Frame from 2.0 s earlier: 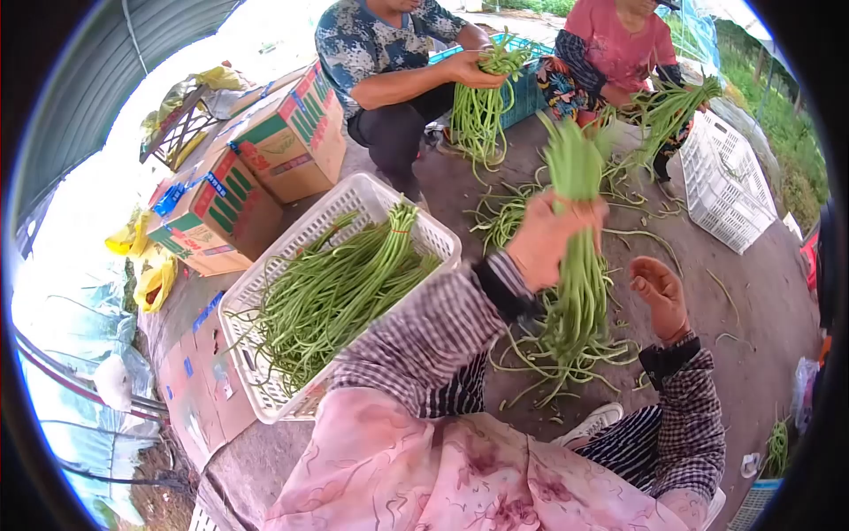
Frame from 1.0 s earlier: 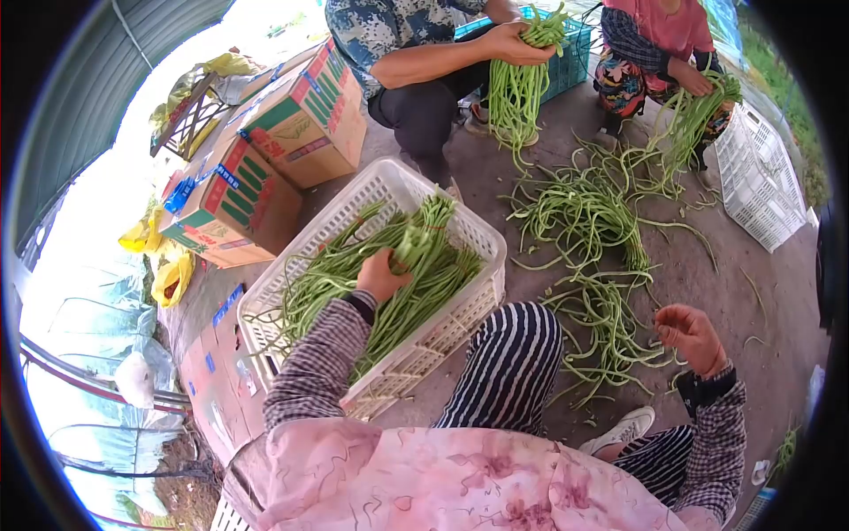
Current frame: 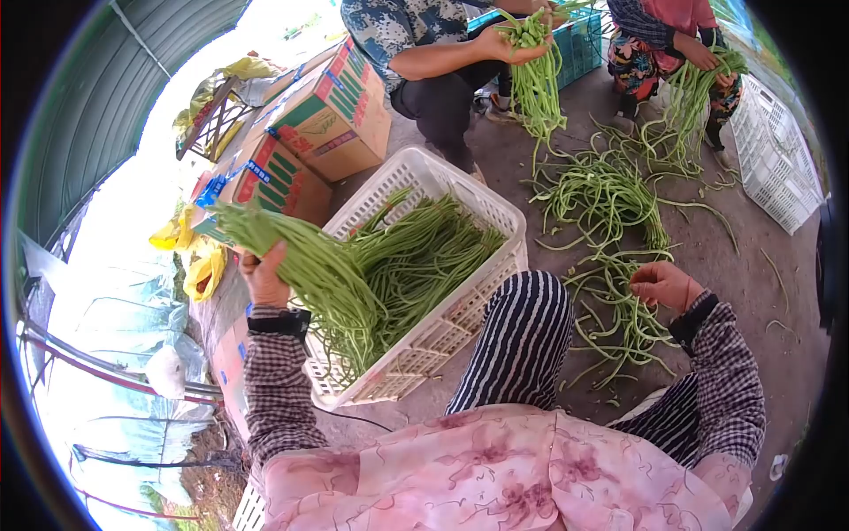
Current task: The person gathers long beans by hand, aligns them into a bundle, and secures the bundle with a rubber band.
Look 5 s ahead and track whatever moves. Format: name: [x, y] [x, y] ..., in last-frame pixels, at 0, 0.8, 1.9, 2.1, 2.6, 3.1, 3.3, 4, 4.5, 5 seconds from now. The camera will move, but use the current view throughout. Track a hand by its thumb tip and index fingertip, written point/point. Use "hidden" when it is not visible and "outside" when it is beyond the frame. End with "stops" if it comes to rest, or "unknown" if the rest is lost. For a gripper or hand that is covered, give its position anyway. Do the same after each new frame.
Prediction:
thick banded bundle of long beans: [312, 272] [370, 283] [424, 267] stops
thin banded bundle of long beans: [374, 220] [374, 220] [374, 220] [374, 220] [374, 220] [381, 218] [379, 205] [490, 147] [631, 127] [678, 204]
left hand: [279, 246]/[270, 232] [385, 292]/[380, 263] [419, 278]/[407, 249] [419, 280]/[406, 248] [381, 232]/[362, 223] [388, 222]/[380, 223] [385, 209]/[381, 214] [465, 148]/[492, 153] [592, 100]/[610, 111] [654, 174]/[667, 179]
right hand: [634, 287]/[632, 287] [640, 289]/[637, 280] [619, 306]/[616, 301] [613, 308]/[611, 301] [619, 308]/[616, 302] [629, 320]/[626, 313] [631, 322]/[627, 316] [620, 285]/[613, 288] [659, 271]/[637, 276] [680, 248]/[678, 239]

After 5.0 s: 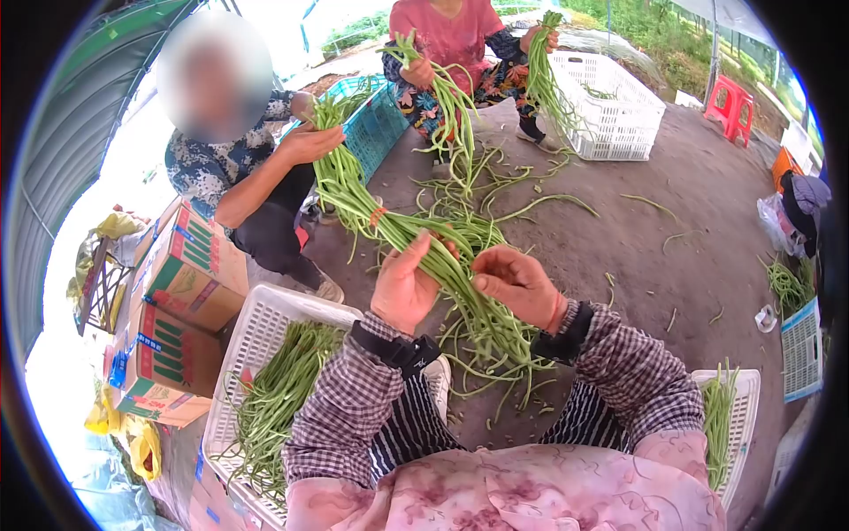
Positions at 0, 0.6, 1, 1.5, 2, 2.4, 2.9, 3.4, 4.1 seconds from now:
thin banded bundle of long beans: [431, 259] [412, 265] [440, 234] [494, 277] [513, 302] [516, 292] [534, 290] [711, 213] [665, 301]
left hand: [422, 234]/[440, 228] [433, 260]/[446, 255] [480, 269]/[485, 258] [516, 301]/[522, 258] [545, 323]/[543, 319] [544, 328]/[536, 319] [537, 346]/[537, 332] [520, 331]/[523, 290] [474, 247]/[475, 234]
right hand: [479, 279]/[477, 271] [483, 272]/[468, 276] [504, 248]/[493, 244] [495, 258]/[484, 265] [523, 248]/[519, 263] [517, 248]/[513, 259] [533, 258]/[523, 269] [720, 176]/[721, 175] [580, 311]/[588, 293]

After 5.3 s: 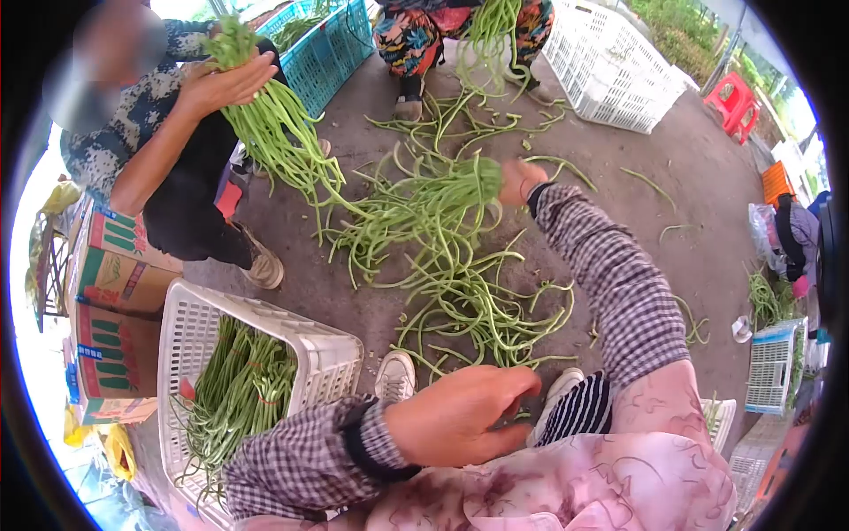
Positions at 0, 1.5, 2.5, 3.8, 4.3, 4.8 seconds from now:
thick banded bundle of long beans: [438, 199] [529, 309] [517, 276] [464, 268] [470, 267] [445, 246]
left hand: [525, 432]/[533, 395] [576, 385]/[578, 343] [543, 356]/[545, 298] [485, 316]/[496, 283] [535, 341]/[529, 295] [456, 278]/[449, 258]
right hand: [491, 187]/[495, 181] [642, 344]/[587, 283] [719, 298]/[643, 267] [557, 329]/[561, 314] [546, 375]/[565, 348] [523, 384]/[524, 370]

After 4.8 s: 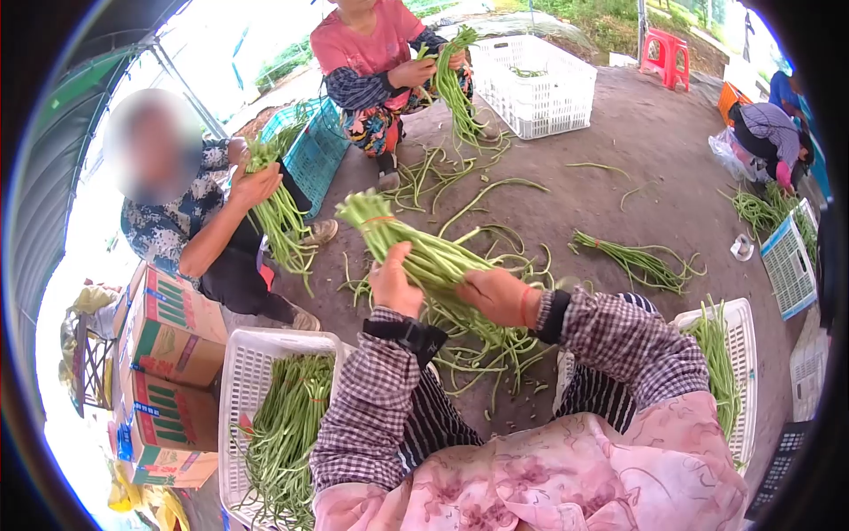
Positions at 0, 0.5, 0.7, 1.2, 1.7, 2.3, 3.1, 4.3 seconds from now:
thick banded bundle of long beans: [424, 259] [422, 257] [422, 259] [399, 258] [421, 261] [419, 264] [422, 262] [405, 262]
handful of loose long beans: hidden [462, 243] [451, 231] [442, 303] [488, 231] [474, 229] [449, 230] [453, 241]
left hand: [404, 244]/[401, 239] [404, 251]/[403, 232] [414, 258]/[408, 232] [371, 250]/[374, 242] [411, 255]/[404, 231] [412, 255]/[401, 238] [418, 257]/[402, 232] [401, 254]/[388, 233]
right hand: [457, 289]/[466, 291] [453, 260]/[453, 256] [445, 262]/[441, 261] [455, 302]/[461, 305] [442, 248]/[436, 243] [434, 264]/[434, 261] [431, 269]/[421, 252] [441, 256]/[422, 263]

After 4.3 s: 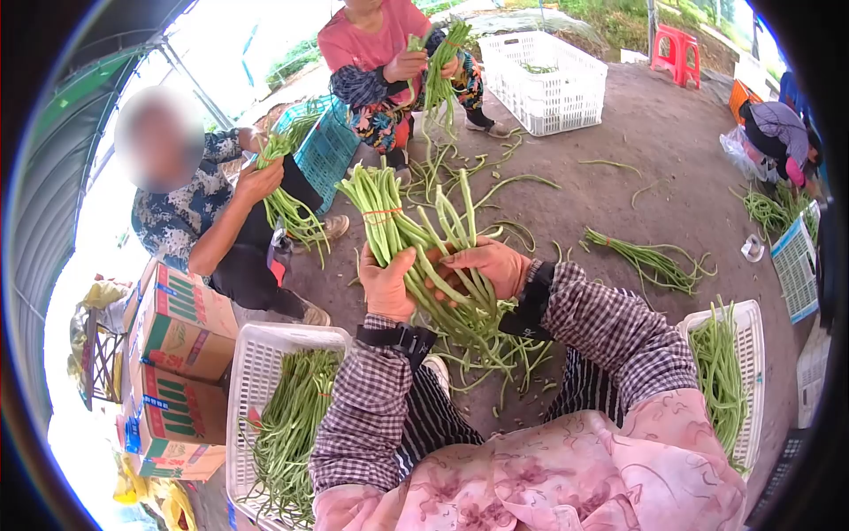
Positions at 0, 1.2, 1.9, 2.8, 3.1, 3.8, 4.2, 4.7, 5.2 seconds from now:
thick banded bundle of long beans: [414, 259] [408, 263] [400, 265] [382, 268] [379, 265] [399, 267] [400, 265] [412, 260] [416, 271]
handful of loose long beans: [462, 239] [460, 236] [449, 245] [549, 208] [545, 215] [475, 226] [459, 241] [464, 225] [464, 226]
left hand: [410, 252]/[397, 230] [382, 256]/[385, 225] [392, 265]/[392, 227] [340, 260]/[340, 228] [339, 265]/[333, 223] [367, 258]/[378, 228] [376, 253]/[393, 230] [399, 249]/[401, 227] [409, 237]/[403, 228]
right hand: [449, 253]/[431, 260] [457, 262]/[457, 245] [436, 276]/[423, 271] [551, 177]/[542, 193] [531, 178]/[526, 183] [464, 253]/[463, 248] [446, 267]/[439, 261] [448, 253]/[444, 250] [448, 249]/[456, 253]

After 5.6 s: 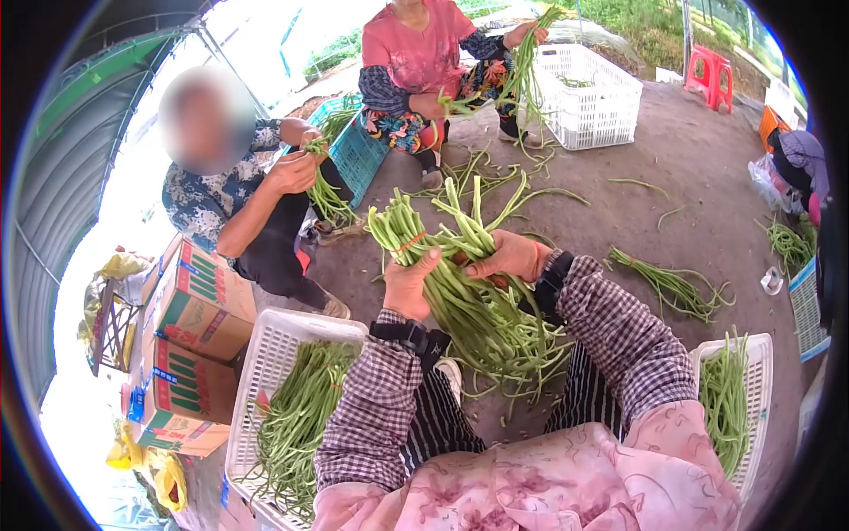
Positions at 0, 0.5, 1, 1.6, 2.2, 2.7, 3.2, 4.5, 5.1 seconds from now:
thick banded bundle of long beans: [444, 281] [441, 282] [432, 278] [432, 283] [391, 294] [406, 291] [426, 299] [483, 295] [455, 280]
handful of loose long beans: [478, 242] [465, 237] [476, 238] [488, 248] [588, 210] [602, 205] [736, 218] [714, 445] hidden
left hand: [432, 247]/[432, 237] [425, 249]/[420, 237] [399, 241]/[415, 239] [387, 243]/[394, 237] [346, 261]/[345, 255] [366, 257]/[362, 253] [398, 252]/[394, 245] [445, 279]/[445, 243] [439, 239]/[443, 232]
right hand: [463, 272]/[456, 265] [453, 270]/[438, 257] [466, 271]/[456, 263] [485, 283]/[477, 274] [590, 174]/[583, 176] [622, 158]/[614, 155] [761, 155]/[754, 156] [728, 307]/[720, 284] [490, 279]/[495, 274]

